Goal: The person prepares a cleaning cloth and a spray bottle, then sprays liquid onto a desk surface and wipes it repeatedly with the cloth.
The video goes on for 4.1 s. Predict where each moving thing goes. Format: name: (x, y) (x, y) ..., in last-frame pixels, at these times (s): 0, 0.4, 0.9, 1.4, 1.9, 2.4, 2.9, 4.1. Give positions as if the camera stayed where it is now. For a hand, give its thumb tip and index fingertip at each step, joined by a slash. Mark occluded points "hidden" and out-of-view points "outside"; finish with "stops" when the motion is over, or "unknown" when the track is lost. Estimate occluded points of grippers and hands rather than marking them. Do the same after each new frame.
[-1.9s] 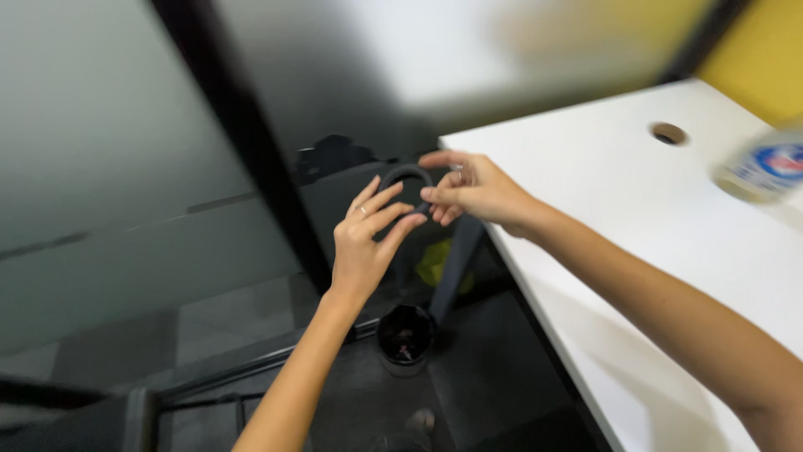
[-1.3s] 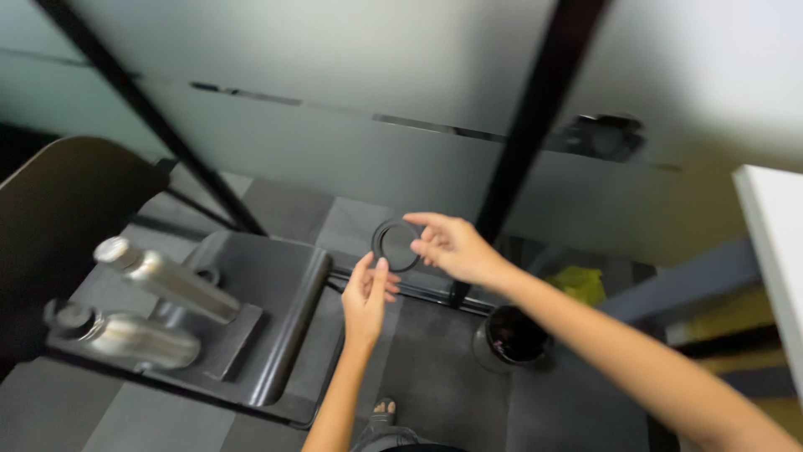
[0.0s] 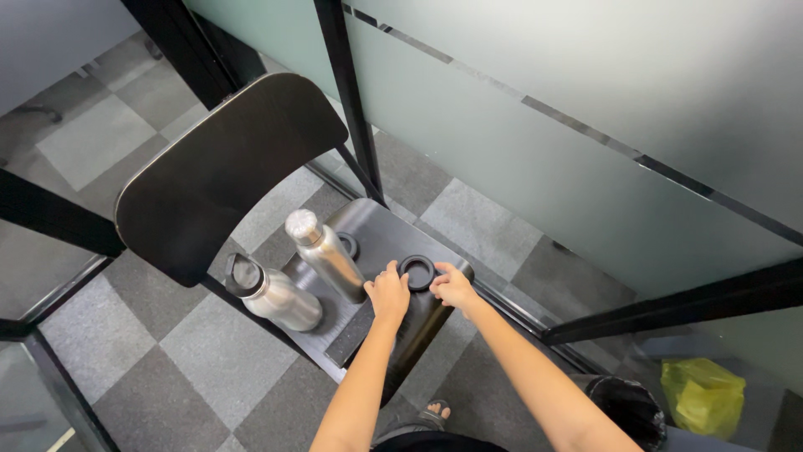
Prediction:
black plastic ring: (417, 272) (422, 289) (422, 289) hidden hidden hidden hidden hidden
left hand: (405, 276)/(394, 264) (407, 248)/(399, 241) (663, 273)/(664, 247) outside unknown
right hand: (433, 288)/(436, 265) (457, 263)/(456, 251) (724, 288)/(724, 274) outside unknown

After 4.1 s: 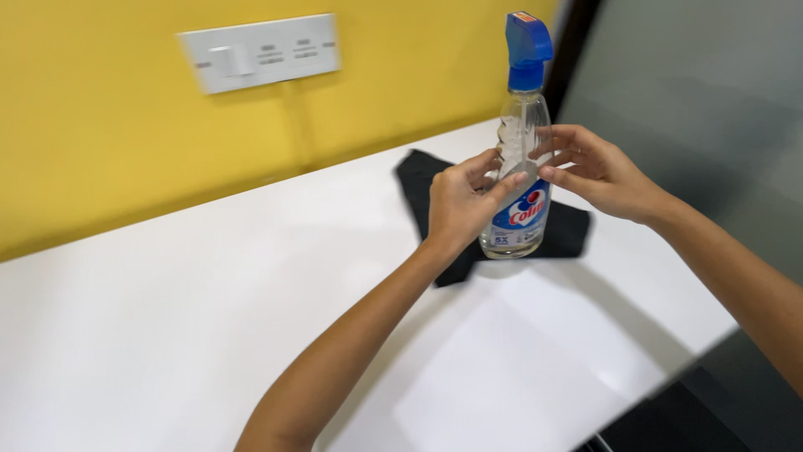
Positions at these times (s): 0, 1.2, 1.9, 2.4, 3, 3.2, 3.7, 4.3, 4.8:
clear spray bottle with blue nozzle: (522, 157) (722, 186) (680, 209) stops
dark grey cleaning cloth: (467, 239) (467, 239) (467, 239) (455, 210) (466, 227) (428, 252) (388, 228) (391, 157) (383, 215)
left hand: (523, 179)/(498, 148) (732, 220)/(692, 181) (592, 218)/(556, 188) (448, 228)/(439, 228) (365, 188)/(396, 206) (373, 197)/(392, 199) (395, 182)/(364, 145) (351, 141)/(328, 137) (261, 193)/(261, 187)
right hand: (546, 174)/(537, 135) (758, 189)/(726, 170) outside (449, 238)/(451, 222) (407, 239)/(398, 204) (404, 191)/(404, 178) (394, 171)/(386, 177) (439, 44)/(435, 36) (313, 117)/(306, 104)

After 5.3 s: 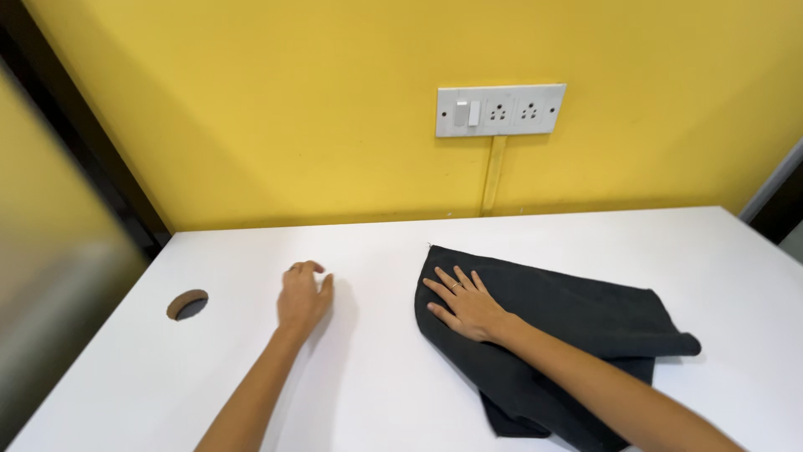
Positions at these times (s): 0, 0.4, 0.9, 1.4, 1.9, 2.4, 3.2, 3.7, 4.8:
dark grey cleaning cloth: (552, 336) (515, 335) (527, 307) (760, 251) (540, 355) (503, 345) (443, 318) (449, 311) (381, 295)
left hand: (330, 278)/(319, 273) (302, 281)/(292, 269) (525, 340)/(516, 303) (756, 320)/(733, 299) (406, 348)/(397, 348) (236, 296)/(223, 277) (225, 294)/(213, 279) (226, 290)/(215, 277) (220, 287)/(197, 280)
right hand: (430, 310)/(426, 282) (394, 310)/(397, 293) (549, 182)/(540, 177) outside (404, 271)/(403, 268) (369, 315)/(365, 286) (310, 276)/(315, 244) (323, 273)/(319, 248) (240, 274)/(247, 244)

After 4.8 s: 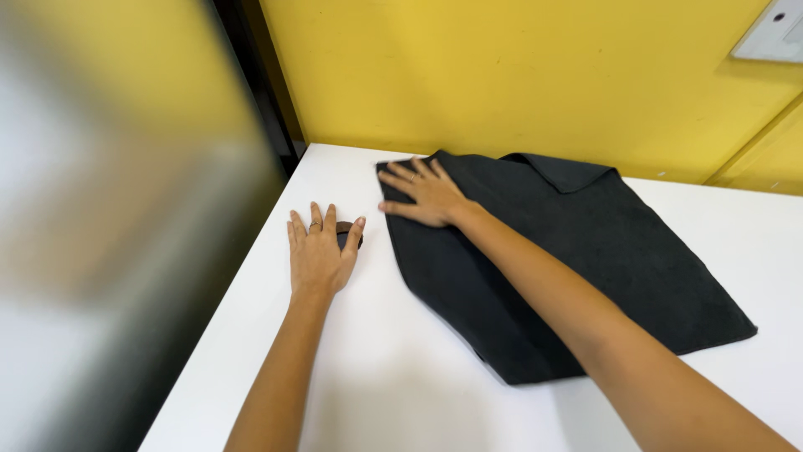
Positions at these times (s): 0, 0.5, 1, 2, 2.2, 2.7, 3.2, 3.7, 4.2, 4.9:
dark grey cleaning cloth: (552, 264) (552, 283) (544, 268) (595, 312) (530, 327) (550, 341) (721, 400) outside (548, 369) outside
left hand: (363, 223)/(329, 207) (358, 218)/(331, 209) (352, 217)/(330, 208) (351, 211)/(331, 206) (347, 211)/(333, 207) (346, 207)/(336, 213) (349, 212)/(348, 222) (355, 219)/(359, 214) (354, 225)/(365, 233) (361, 233)/(361, 233)
right hand: (382, 209)/(383, 173) (382, 260)/(379, 215) (375, 190)/(388, 158) (438, 222)/(462, 189) (371, 249)/(396, 210) (395, 305)/(399, 253) (563, 342)/(558, 285) (475, 399)/(479, 332) (370, 297)/(361, 251) (358, 424)/(362, 346)

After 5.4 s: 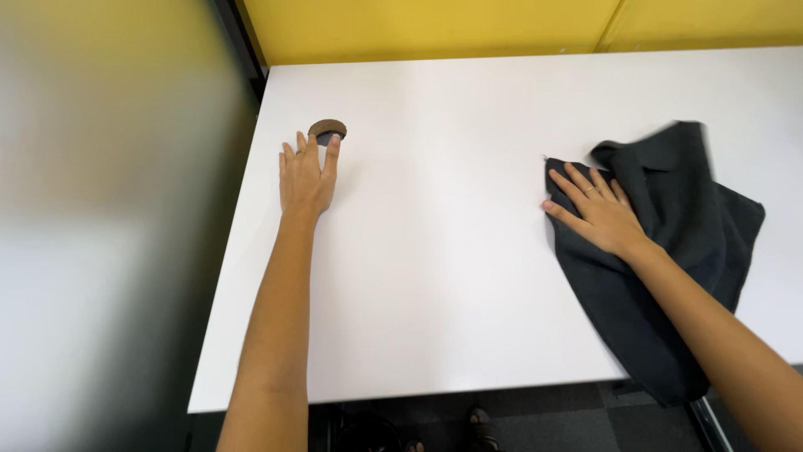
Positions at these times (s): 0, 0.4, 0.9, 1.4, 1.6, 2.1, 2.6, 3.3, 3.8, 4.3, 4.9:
dark grey cleaning cloth: (659, 245) (595, 288) (434, 319) (388, 284) (381, 272) (345, 298) (364, 288) (399, 253) (391, 281) (443, 218) (429, 163)
left hand: (336, 141)/(310, 136) (326, 160)/(297, 153) (83, 281)/(149, 258) (42, 401)/(100, 343) (49, 416)/(85, 351) outside/(39, 404) outside/(42, 383) (98, 381)/(113, 362) (135, 369)/(127, 359) (202, 242)/(167, 233) (197, 170)/(191, 156)
right hand: (547, 210)/(556, 172) (442, 302)/(428, 249) outside/(222, 419) (189, 307)/(158, 278) (183, 284)/(159, 243) (159, 428)/(109, 416) (194, 347)/(149, 339) (246, 201)/(246, 158) (256, 318)/(228, 270) (326, 178)/(321, 144) (312, 114)/(302, 96)

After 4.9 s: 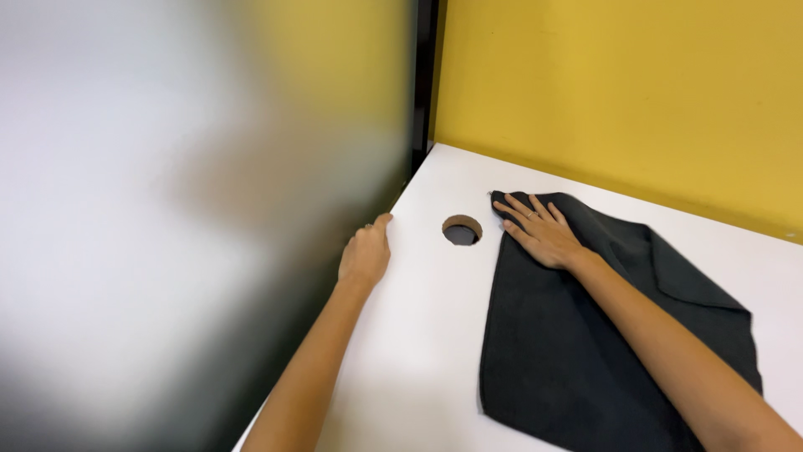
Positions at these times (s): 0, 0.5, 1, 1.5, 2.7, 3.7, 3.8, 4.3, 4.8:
dark grey cleaning cloth: (609, 326) (564, 263) (554, 272) (546, 256) (544, 254) (599, 311) (611, 318) (575, 371) (547, 355)
left hand: (383, 232)/(382, 217) (379, 229)/(381, 210) (377, 234)/(374, 211) (376, 229)/(373, 215) (391, 216)/(373, 208) stops
right hand: (504, 226)/(497, 204) (445, 184)/(437, 165) (411, 231)/(390, 222) (436, 156)/(441, 137) (431, 171)/(441, 145) (532, 219)/(542, 194) (540, 229)/(550, 203) (470, 322)/(463, 279) (405, 262)/(401, 232)

